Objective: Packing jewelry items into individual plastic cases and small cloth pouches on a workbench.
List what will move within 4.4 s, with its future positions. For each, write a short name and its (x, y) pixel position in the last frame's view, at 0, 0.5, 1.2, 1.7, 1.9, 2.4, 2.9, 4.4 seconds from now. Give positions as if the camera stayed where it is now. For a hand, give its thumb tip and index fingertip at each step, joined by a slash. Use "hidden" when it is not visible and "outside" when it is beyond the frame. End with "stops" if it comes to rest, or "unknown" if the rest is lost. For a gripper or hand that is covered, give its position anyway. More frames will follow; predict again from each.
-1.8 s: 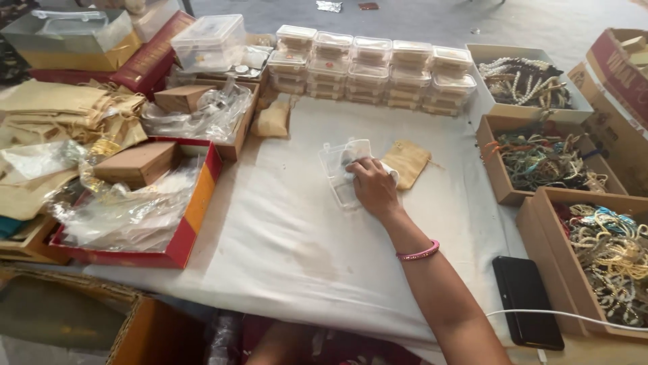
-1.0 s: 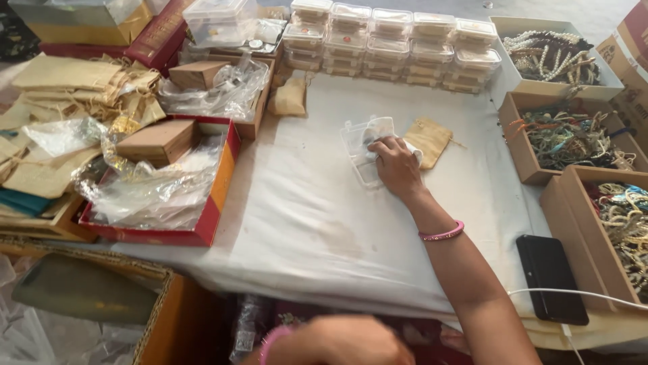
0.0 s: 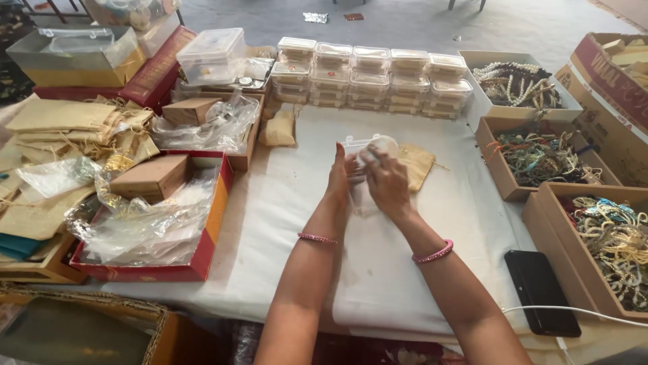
clear hinged plastic case: (360, 172) (362, 171) (360, 170) (366, 166) (361, 166) (358, 154) (365, 160) (349, 152)
white wiping cloth: (380, 150) (376, 150) (375, 145) (383, 157) (384, 145) (378, 168) (384, 157) (353, 166)
left hand: (336, 145)/(364, 151) (337, 144)/(365, 150) (332, 146)/(363, 148) (335, 143)/(367, 143) (334, 147)/(363, 144) (328, 143)/(355, 137) (340, 144)/(359, 142) (318, 146)/(347, 135)
right hand: (366, 172)/(360, 154) (359, 176)/(355, 154) (355, 176)/(355, 151) (350, 181)/(348, 153) (357, 174)/(361, 145) (351, 187)/(346, 168) (385, 162)/(385, 147) (346, 177)/(350, 155)

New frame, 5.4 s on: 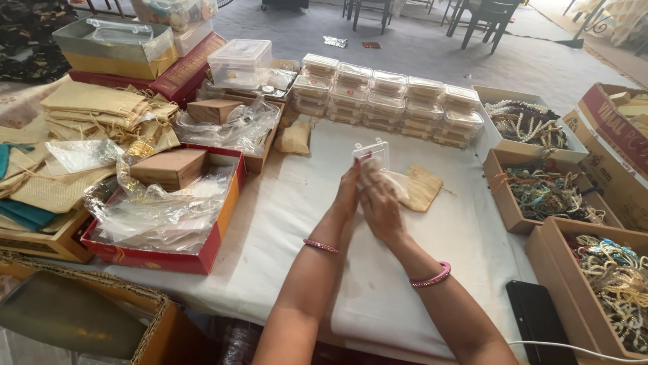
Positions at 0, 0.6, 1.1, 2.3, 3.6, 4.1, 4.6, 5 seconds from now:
clear hinged plastic case: (371, 168) (383, 183) (385, 181) (355, 158) (355, 160) (376, 166) (368, 168) (363, 161)
white wiping cloth: (385, 180) (406, 160) (404, 159) (378, 165) (372, 167) (382, 177) (377, 185) (375, 182)
left hand: (356, 157)/(371, 152) (375, 166)/(392, 163) (381, 173)/(390, 163) (343, 157)/(360, 147) (354, 160)/(364, 152) (375, 169)/(380, 157) (360, 165)/(371, 159) (353, 158)/(371, 158)
right hand: (362, 193)/(364, 170) (388, 174)/(408, 151) (392, 176)/(401, 156) (362, 192)/(374, 163) (361, 194)/(362, 176) (376, 188)/(383, 172) (382, 184)/(381, 168) (366, 196)/(358, 185)

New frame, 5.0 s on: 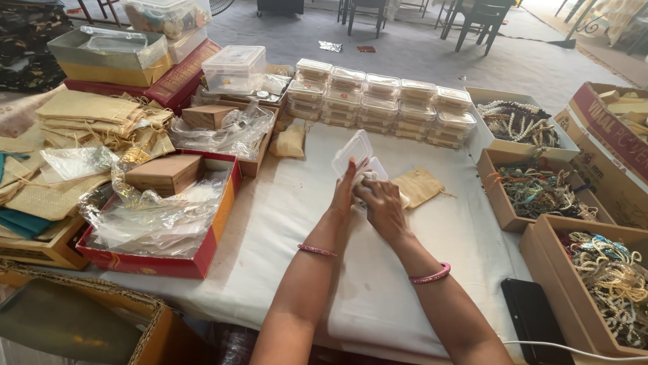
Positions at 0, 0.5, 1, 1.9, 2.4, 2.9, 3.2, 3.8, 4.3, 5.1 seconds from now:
clear hinged plastic case: (360, 164) (387, 179) (370, 175) (368, 173) (360, 169) (358, 184) (354, 180) (344, 168) stops
white wiping cloth: (373, 185) (387, 191) (369, 204) (371, 192) (480, 194) stops
tan drawstring pouch: (418, 188) (418, 188) (418, 188) (418, 188) (418, 188) (399, 197) (398, 198) (384, 186) (379, 195) (375, 195)
left hand: (351, 161)/(368, 161) (387, 185)/(388, 179) (367, 168)/(378, 169) (361, 167)/(376, 170) (362, 179)/(352, 158) (346, 176)/(340, 171) (352, 166)/(326, 158) (377, 176)/(379, 173) (373, 177)/(367, 170) (358, 177)/(359, 172)
right hand: (364, 199)/(356, 187) (379, 191)/(385, 186) (362, 199)/(362, 193) (370, 204)/(362, 197) (437, 183)/(460, 166) (412, 180)/(421, 180) (409, 189)/(415, 188) (394, 177)/(395, 170) (394, 179)/(398, 172) (391, 181)/(393, 173)

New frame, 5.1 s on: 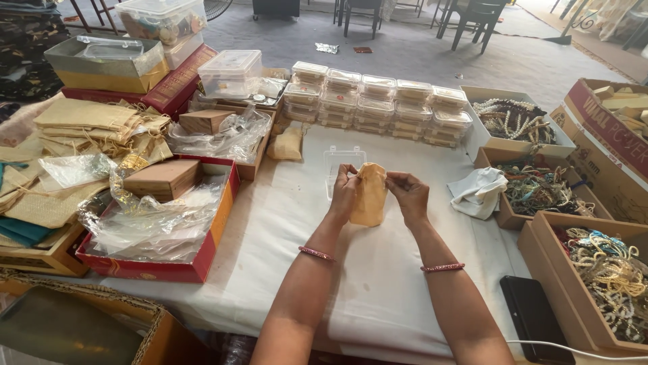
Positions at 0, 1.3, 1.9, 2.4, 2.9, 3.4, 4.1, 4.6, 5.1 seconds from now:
clear hinged plastic case: (343, 171) (343, 171) (343, 171) (343, 171) (336, 165) (367, 189) (370, 195) (371, 195) (369, 206)
tan drawstring pouch: (370, 195) (376, 213) (380, 215) (380, 197) (375, 177) (382, 171) (368, 207) stops
left hand: (356, 177)/(357, 172) (358, 199)/(362, 195) (369, 210)/(371, 210) (368, 202)/(368, 180) (357, 169)/(351, 158) (372, 205)/(353, 188) (365, 190)/(359, 190) (359, 199)/(347, 170) (362, 207)/(360, 199)
right hand: (389, 180)/(390, 173) (389, 213)/(391, 206) (379, 218)/(389, 207) (386, 201)/(390, 187) (382, 184)/(380, 178) (398, 176)/(400, 170) (373, 196)/(373, 192) (374, 203)/(402, 174) (403, 180)/(379, 196)

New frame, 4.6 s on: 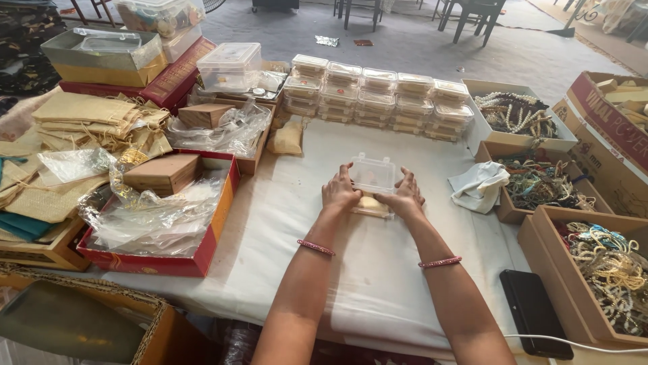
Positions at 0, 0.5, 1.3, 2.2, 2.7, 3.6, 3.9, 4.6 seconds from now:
clear hinged plastic case: (373, 189) (370, 200) (368, 182) (449, 157) stops
tan drawstring pouch: (371, 204) (371, 204) (367, 186) (449, 159) stops
blue bead necklace with pendant: (595, 231) (595, 231) (595, 231) (595, 231) (595, 231) outside (638, 247) outside
left hand: (360, 192)/(348, 163) (363, 201)/(361, 192) (371, 205)/(359, 161) (372, 221)/(359, 193) (373, 216)/(361, 192) (371, 215)/(361, 191) stops
right hand: (375, 197)/(404, 168) (405, 174)/(380, 190) (370, 193)/(371, 176) (491, 172)/(502, 151) outside outside (607, 233)/(611, 228) outside

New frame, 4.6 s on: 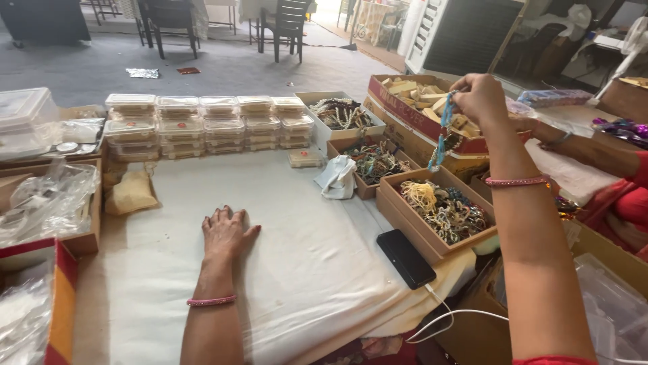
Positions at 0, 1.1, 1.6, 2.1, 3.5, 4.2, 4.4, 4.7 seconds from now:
white wiping cloth: (336, 177) (338, 179) (325, 186) (324, 185) (275, 202) (271, 205) (302, 191) (295, 185)
blue bead necklace with pendant: (443, 132) (281, 218) (279, 224) (269, 219) (261, 216) (280, 212) stops
left hand: (260, 227)/(242, 209) (274, 215)/(270, 205) (270, 219)/(263, 213) (240, 208)/(238, 196) (245, 214)/(236, 206) (247, 217)/(232, 212) stops
right hand: (454, 97)/(451, 92) (317, 188)/(327, 189) (311, 194)/(323, 176) (321, 192)/(326, 189) (279, 211)/(263, 213) (270, 215)/(269, 202) (297, 199)/(299, 193) (299, 196)/(296, 184)

